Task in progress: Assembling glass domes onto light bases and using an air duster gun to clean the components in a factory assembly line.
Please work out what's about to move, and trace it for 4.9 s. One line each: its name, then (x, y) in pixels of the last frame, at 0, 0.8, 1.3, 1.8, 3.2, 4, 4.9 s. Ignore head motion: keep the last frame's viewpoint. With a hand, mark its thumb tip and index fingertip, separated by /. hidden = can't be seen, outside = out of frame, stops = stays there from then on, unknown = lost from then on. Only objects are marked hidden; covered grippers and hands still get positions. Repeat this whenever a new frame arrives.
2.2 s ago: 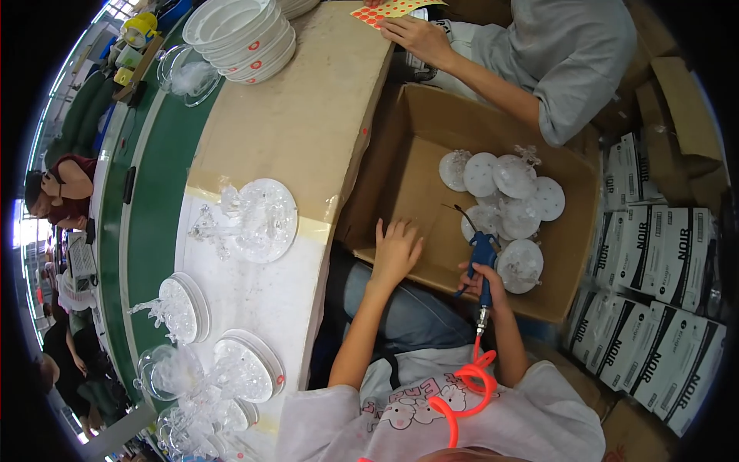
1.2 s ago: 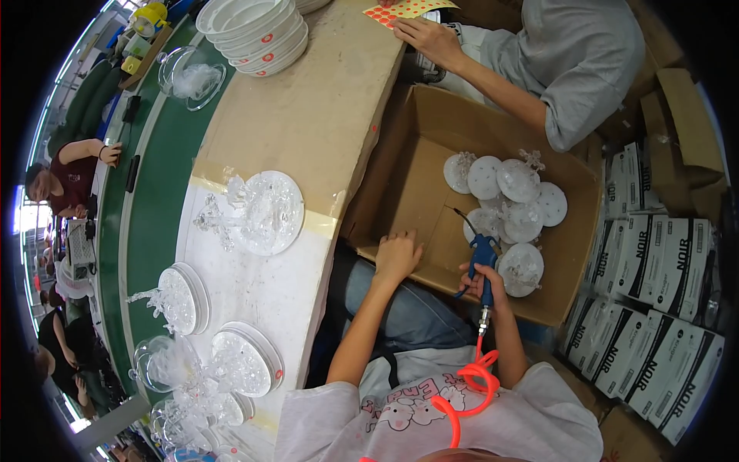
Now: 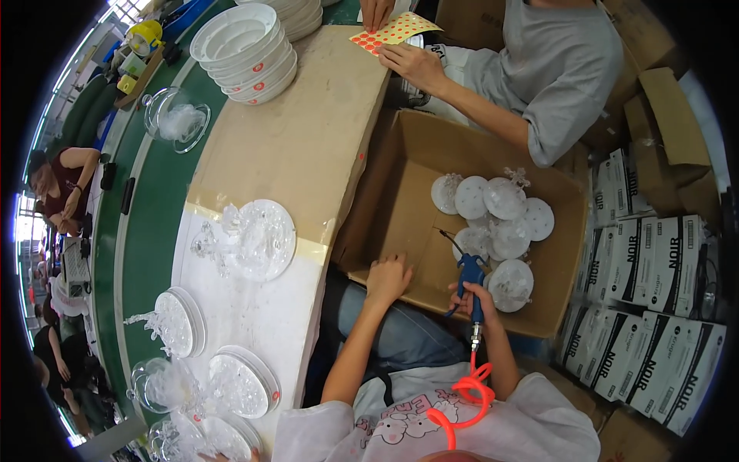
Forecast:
left hand: (409, 268)/(402, 256) (410, 269)/(403, 256) (411, 268)/(403, 256) (411, 267)/(402, 259) (374, 47)/(377, 38) (370, 45)/(374, 36) (372, 41)/(373, 34)

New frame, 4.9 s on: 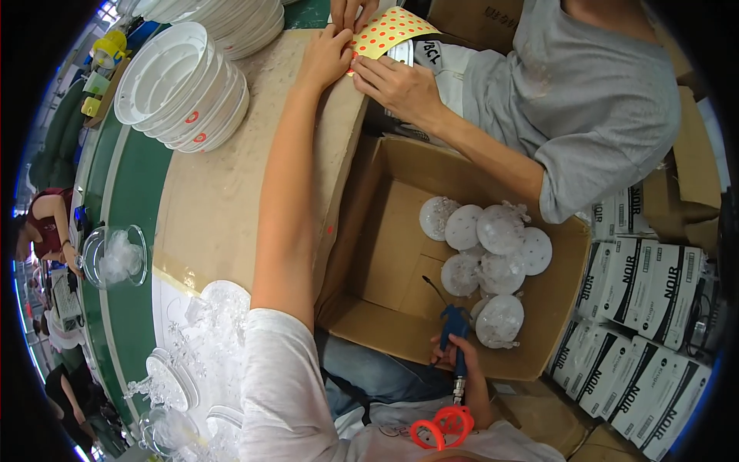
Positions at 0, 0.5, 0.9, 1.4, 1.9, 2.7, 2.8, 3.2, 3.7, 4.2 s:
left hand: (350, 47)/(351, 38) (350, 49)/(354, 39) (350, 48)/(350, 44) (346, 49)/(348, 42) (345, 47)/(350, 37) (345, 54)/(346, 53) (347, 52)/(347, 52) (336, 43)/(338, 25) (383, 286)/(381, 276) (382, 307)/(375, 303)

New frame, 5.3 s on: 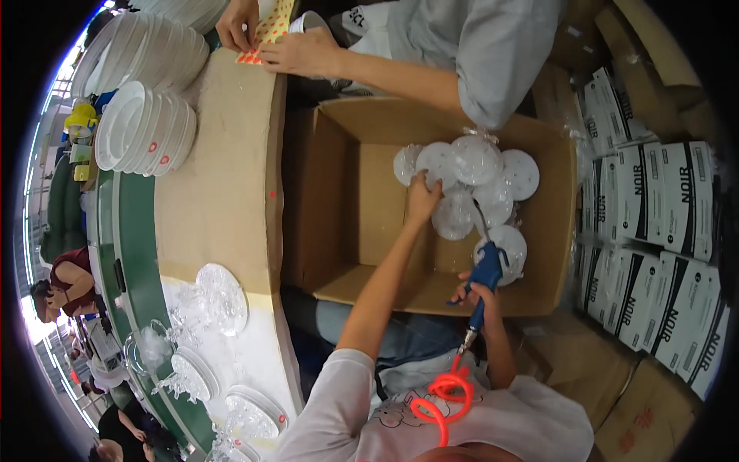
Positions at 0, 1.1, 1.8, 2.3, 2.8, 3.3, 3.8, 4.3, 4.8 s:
blue air duster gun: (487, 269) (492, 265) (429, 276) (424, 268) (429, 271) (430, 269) (419, 277) (422, 274) (420, 270)
white light base with clear ornament: (475, 159) (447, 157) (359, 186) (360, 193) (357, 197) stops
left hand: (440, 181)/(425, 169) (429, 159)/(432, 161) (344, 191)/(348, 179) (346, 198)/(352, 188) (350, 201)/(352, 191) stops
right hand: (473, 283)/(461, 274) (483, 277)/(475, 266) (426, 298)/(423, 294) (420, 293)/(421, 290) (426, 296)/(427, 296) (427, 288)/(431, 288) (421, 303)/(420, 301) (424, 294)/(428, 294) (426, 293)/(426, 289)

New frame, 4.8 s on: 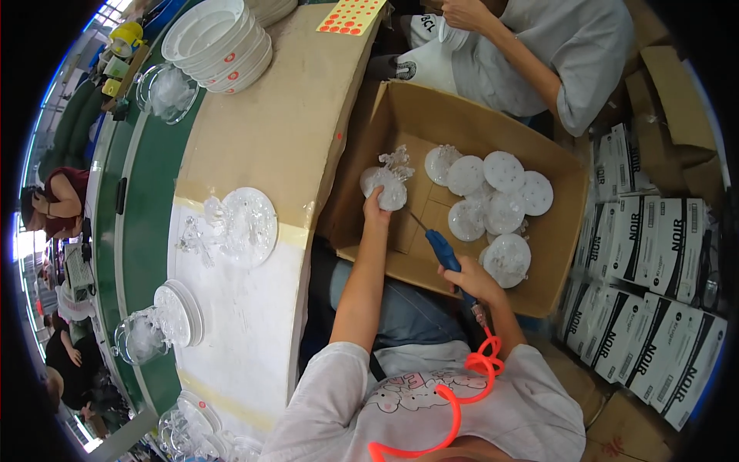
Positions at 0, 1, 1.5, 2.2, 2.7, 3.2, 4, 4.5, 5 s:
blue air duster gun: (443, 253) (461, 266) (496, 263) (525, 277) (518, 249) (505, 246) (499, 226) (459, 246) (461, 256)
white light base with clear ornament: (386, 185) (271, 134) (280, 135) stops
white light base with clear ornament: (503, 213) (503, 213) (503, 213) (505, 216) (505, 219) (474, 236) (442, 219) (423, 199) (414, 188)
left hand: (384, 185)/(384, 180) (258, 141)/(227, 155) (443, 185)/(427, 160) (483, 209)/(479, 215) (458, 208)/(458, 211) (435, 220)/(431, 218) (410, 184)/(431, 177) (407, 174)/(409, 168) (402, 171)/(396, 163)
right hand: (446, 274)/(445, 273) (453, 286)/(445, 282) (484, 282)/(477, 276) (513, 285)/(505, 275) (501, 258)/(498, 248) (489, 258)/(481, 250) (488, 236)/(479, 235) (455, 266)/(451, 266) (457, 275)/(452, 273)

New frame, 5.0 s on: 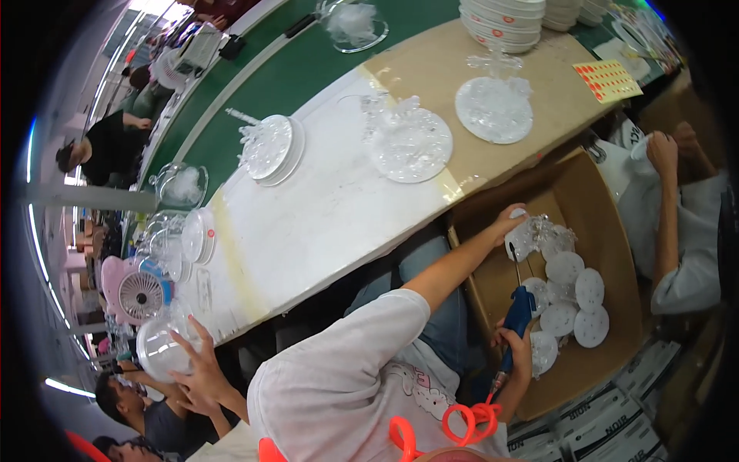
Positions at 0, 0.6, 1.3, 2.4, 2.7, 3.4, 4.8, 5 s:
blue air duster gun: (518, 315) (523, 318) (516, 313) (523, 309) (519, 311) (560, 342) (538, 366) (535, 367)
white light base with clear ornament: (524, 236) (520, 227) (507, 227) (502, 219) (506, 221) (299, 84) (394, 139) (394, 139)
left hand: (525, 214)/(524, 205) (519, 211)/(516, 199) (510, 209)/(507, 200) (501, 200)/(506, 204) (505, 200)/(508, 205) (265, 98)/(278, 79) (533, 308)/(535, 291) (520, 301)/(522, 295)
right hand: (503, 327)/(500, 322) (512, 328)/(509, 324) (504, 327)/(501, 323) (509, 326)/(506, 322) (505, 329)/(504, 326) (542, 352)/(541, 334) (522, 369)/(519, 361) (518, 372)/(516, 363)

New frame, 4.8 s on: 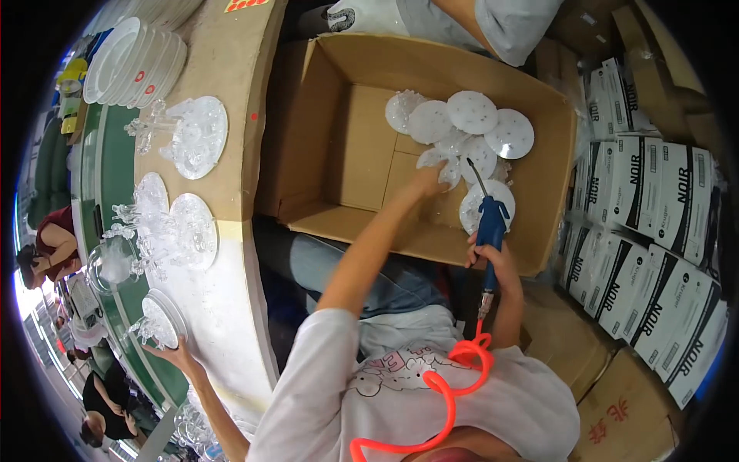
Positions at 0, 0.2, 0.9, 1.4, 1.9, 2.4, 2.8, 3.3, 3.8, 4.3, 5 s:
blue air duster gun: (491, 226) (490, 230) (455, 194) (451, 197) (418, 223) (427, 211) (414, 219) (407, 223) (413, 190) (428, 217) (402, 139)
white light base with clear ornament: (438, 169) (434, 171) (378, 212) (394, 218) (348, 142) (353, 153) (343, 158) (344, 161) (361, 157) (350, 154) (316, 288)
left hand: (442, 182)/(429, 167) (435, 182)/(433, 175) (358, 238)/(368, 241) (349, 194)/(379, 187) (321, 128)/(337, 123) (324, 141)/(342, 137) (316, 148)/(334, 140) (318, 145)/(338, 147) (335, 143)/(348, 150) (317, 148)/(334, 138) (268, 305)/(290, 282)
right hand: (478, 246)/(472, 240) (477, 252)/(470, 244) (436, 225)/(430, 205) (434, 219)/(432, 208) (419, 253)/(414, 246) (429, 239)/(426, 236) (417, 247)/(416, 244) (416, 253)/(412, 248) (416, 222)/(414, 220) (429, 246)/(431, 244) (389, 130)/(402, 136)

